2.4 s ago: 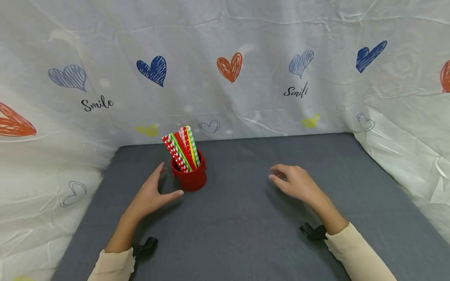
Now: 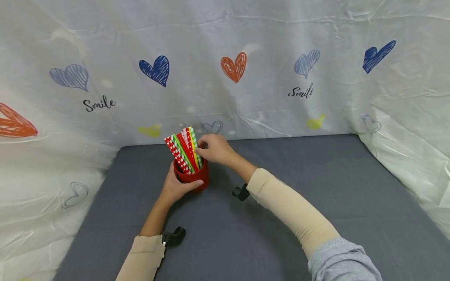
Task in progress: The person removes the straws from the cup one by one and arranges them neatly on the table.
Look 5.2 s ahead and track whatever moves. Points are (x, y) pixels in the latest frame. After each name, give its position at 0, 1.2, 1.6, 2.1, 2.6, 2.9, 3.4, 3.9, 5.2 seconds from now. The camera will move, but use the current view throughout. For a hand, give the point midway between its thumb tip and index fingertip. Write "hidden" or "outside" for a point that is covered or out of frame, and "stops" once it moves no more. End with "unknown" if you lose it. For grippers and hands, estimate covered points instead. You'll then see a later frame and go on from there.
green and white striped straw: (195, 146) (196, 147) (198, 145) (199, 142) (201, 137) (205, 131) (210, 127) (216, 130) (228, 142)
right hand: (194, 150) (194, 147) (194, 144) (196, 139) (199, 134) (202, 127) (211, 120) (214, 120) (224, 132)

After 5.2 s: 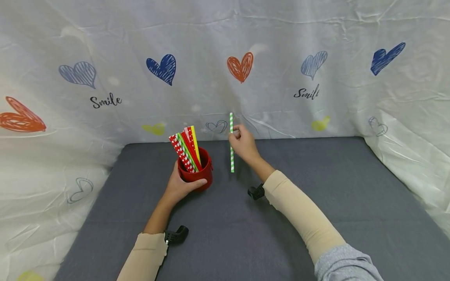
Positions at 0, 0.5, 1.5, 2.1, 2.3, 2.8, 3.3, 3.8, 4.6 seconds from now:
green and white striped straw: (232, 142) (235, 148) (239, 159) (239, 162) stops
right hand: (229, 131) (232, 137) (236, 150) (237, 150) (237, 151) (236, 152) (236, 153) (235, 159) (233, 159)

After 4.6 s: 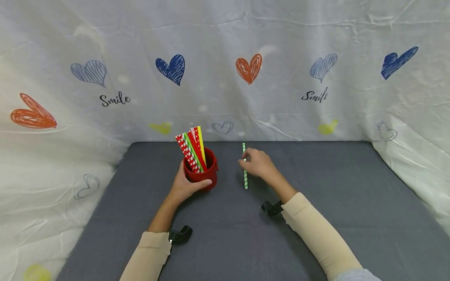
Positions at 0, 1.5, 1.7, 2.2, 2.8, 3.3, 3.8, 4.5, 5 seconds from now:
right hand: (239, 161) (189, 164) (188, 163) (189, 157) (188, 163) (189, 167) (195, 169) (197, 173) (195, 174)

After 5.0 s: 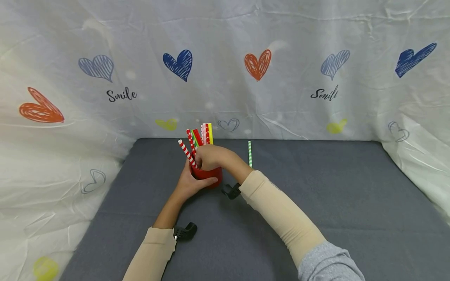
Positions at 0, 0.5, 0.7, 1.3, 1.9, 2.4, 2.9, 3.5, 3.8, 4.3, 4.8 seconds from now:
red and white striped straw: (190, 157) (191, 153) (192, 152) (194, 145) (199, 132) (207, 127) (219, 128) (231, 134) (235, 140) (244, 145) (250, 151)
right hand: (201, 171) (197, 167) (197, 164) (196, 155) (196, 144) (202, 140) (212, 144) (224, 146) (230, 150) (240, 154) (247, 159)

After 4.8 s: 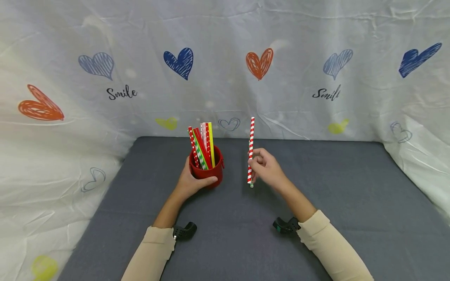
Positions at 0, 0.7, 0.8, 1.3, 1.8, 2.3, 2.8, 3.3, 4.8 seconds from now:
red and white striped straw: (251, 151) (258, 154) (260, 155) (262, 158) (260, 160) (259, 162) (258, 163) stops
right hand: (247, 158) (255, 162) (257, 162) stops

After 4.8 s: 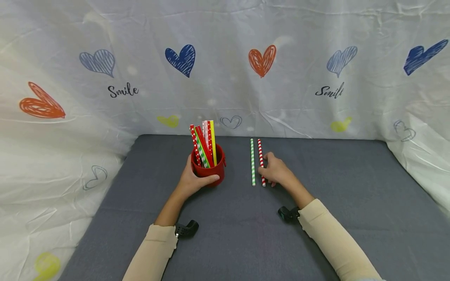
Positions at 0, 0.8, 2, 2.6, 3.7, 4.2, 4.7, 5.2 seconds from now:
red straw with white dots: (195, 146) (195, 146) (195, 146) (195, 146) (192, 152) stops
right hand: (260, 164) (258, 159) (228, 145) (200, 151) (195, 160) (195, 161) (197, 165) (200, 167)

